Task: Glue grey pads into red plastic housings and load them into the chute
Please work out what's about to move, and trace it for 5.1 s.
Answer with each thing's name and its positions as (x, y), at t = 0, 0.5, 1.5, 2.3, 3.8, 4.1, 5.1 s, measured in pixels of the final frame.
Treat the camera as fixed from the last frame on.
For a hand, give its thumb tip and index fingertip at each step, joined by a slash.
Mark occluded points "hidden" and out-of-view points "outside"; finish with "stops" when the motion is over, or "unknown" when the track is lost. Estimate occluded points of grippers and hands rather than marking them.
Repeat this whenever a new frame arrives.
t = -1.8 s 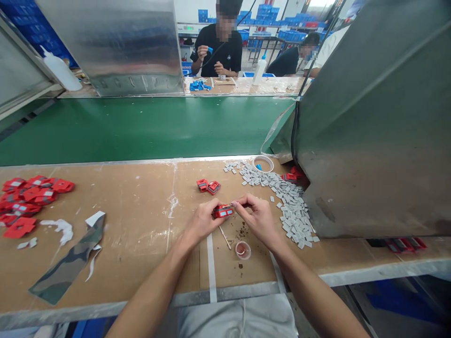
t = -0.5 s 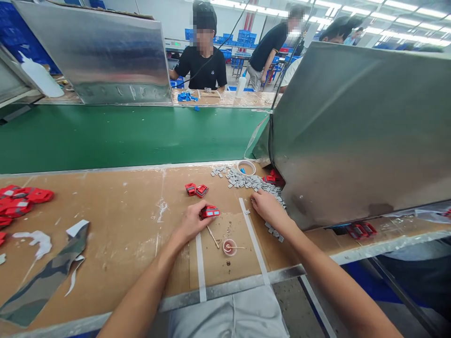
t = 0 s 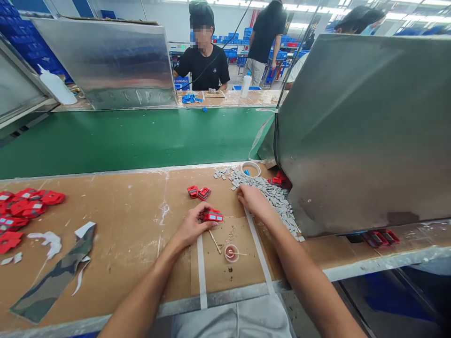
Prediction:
red plastic housing: (213, 216) (219, 217) (221, 216) (219, 218) (216, 212) (221, 208) (215, 210)
small grey pad: (237, 191) (225, 211) (222, 214) (220, 214) (214, 211) hidden hidden
left hand: (217, 224)/(214, 213) (219, 224)/(217, 211) (220, 225)/(219, 216) (217, 224)/(218, 215) (209, 216)/(215, 211) (213, 214)/(214, 213) (213, 218)/(215, 206)
right hand: (243, 196)/(238, 196) (223, 213)/(224, 212) (225, 216)/(225, 218) (221, 216)/(222, 218) (218, 217)/(214, 207) (216, 216)/(212, 204) (218, 213)/(216, 211)

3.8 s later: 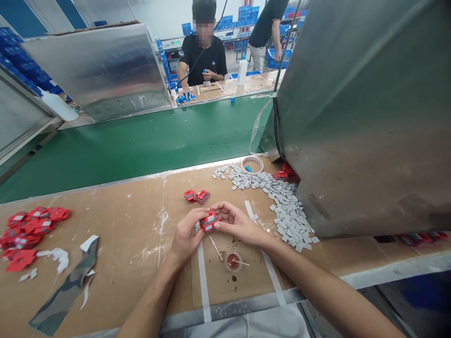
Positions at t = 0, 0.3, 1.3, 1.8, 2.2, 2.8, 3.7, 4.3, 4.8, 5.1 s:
red plastic housing: (208, 222) (214, 216) (207, 219) (211, 224) (209, 224) (222, 210) (418, 231) (401, 241) stops
red plastic housing: (202, 197) (202, 197) (202, 197) (202, 197) (202, 197) (202, 195) (191, 201) (211, 218) (217, 220) (216, 221)
left hand: (206, 223)/(211, 217) (209, 221)/(211, 220) (211, 224)/(212, 211) (214, 231)/(217, 222) (214, 229)/(215, 218) (204, 213)/(205, 198) (192, 198)/(192, 203) (217, 227)/(214, 214) (218, 228)/(219, 218) (219, 229)/(219, 220)
right hand: (213, 225)/(210, 213) (213, 222)/(208, 209) (214, 220)/(212, 217) (216, 223)/(221, 231) (217, 226)/(217, 227) (229, 216)/(229, 218) (412, 236)/(403, 232) (256, 270)/(251, 253) (239, 261)/(238, 264) (246, 258)/(248, 264)

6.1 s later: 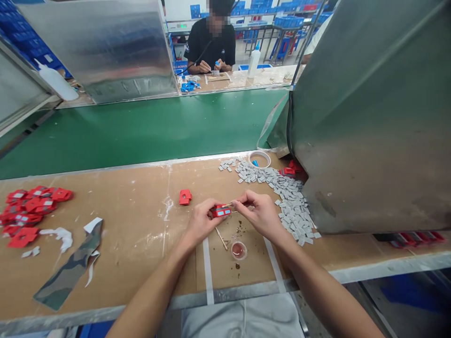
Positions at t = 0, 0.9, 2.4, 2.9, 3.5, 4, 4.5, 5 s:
wooden glue applicator stick: (230, 206) (240, 204) (246, 251) stops
small grey pad: hidden hidden hidden (251, 182) (229, 206) (228, 210) (226, 210) (226, 213)
right hand: (233, 201)/(236, 208) (246, 204)/(250, 212) (245, 184)/(246, 184) (255, 186)/(250, 186) (228, 206)/(228, 207) (228, 210)/(230, 214) (228, 211)/(227, 215) (225, 214)/(227, 216)

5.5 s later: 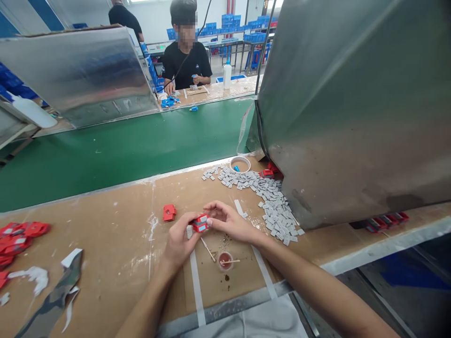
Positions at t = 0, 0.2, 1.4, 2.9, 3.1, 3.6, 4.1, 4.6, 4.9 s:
red plastic housing: (200, 223) (202, 220) (202, 215) (202, 220) (204, 219) (244, 228) (370, 228) stops
red plastic housing: (169, 212) (169, 212) (169, 212) (169, 212) (169, 212) (169, 213) (171, 216) (173, 219) (179, 217)
left hand: (200, 227)/(202, 218) (202, 225)/(200, 217) (203, 220)/(200, 207) (205, 224)/(205, 213) (206, 224)/(207, 213) (178, 211)/(171, 200) unknown
right hand: (205, 224)/(204, 216) (204, 226)/(202, 217) (206, 219)/(204, 210) (211, 222)/(211, 226) (211, 222)/(214, 227) (254, 231)/(258, 237) (375, 235)/(372, 238) (384, 234)/(382, 235) (287, 261)/(283, 256)

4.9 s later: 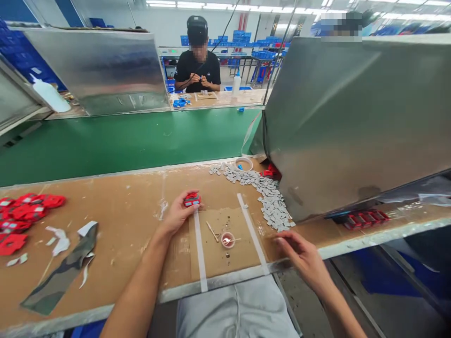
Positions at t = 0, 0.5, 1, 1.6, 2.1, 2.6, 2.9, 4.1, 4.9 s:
red plastic housing: (192, 199) (201, 205) (208, 210) (209, 207) (209, 207) (208, 207) (208, 207) (211, 207) (214, 212)
wooden glue applicator stick: (233, 240) (233, 236) (236, 234) (218, 196) (215, 198) (226, 204) (232, 240) stops
small grey pad: hidden hidden hidden hidden hidden hidden hidden (230, 190) (218, 206)
left hand: (202, 206)/(198, 192) (210, 211)/(208, 203) (214, 216)/(212, 208) (214, 211)/(212, 204) (215, 210)/(212, 207) (212, 210)/(213, 205) (212, 210)/(213, 205) (214, 211)/(213, 197) (216, 217)/(217, 209)
right hand: (281, 242)/(277, 241) (232, 235)/(230, 237) (241, 223)/(241, 228) (218, 194)/(220, 197) (215, 196)/(217, 201) (229, 199)/(232, 205) (236, 237)/(240, 243) (231, 190)/(229, 190) (219, 207)/(220, 209)

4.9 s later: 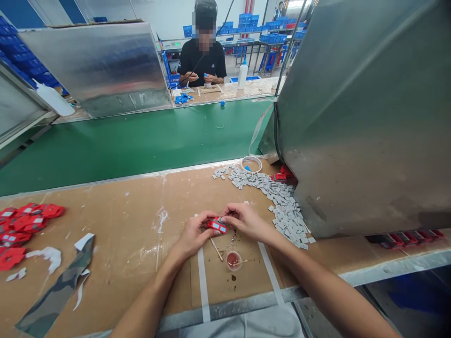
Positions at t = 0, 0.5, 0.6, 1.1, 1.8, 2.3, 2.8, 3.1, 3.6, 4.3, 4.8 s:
left hand: (218, 231)/(220, 221) (219, 232)/(221, 219) (219, 231)/(222, 218) (216, 230)/(222, 218) (216, 228)/(219, 217) (214, 227)/(218, 215) (215, 228)/(220, 217) (215, 229)/(220, 220) (216, 230)/(221, 222) (214, 227)/(221, 217) (209, 226)/(220, 216)

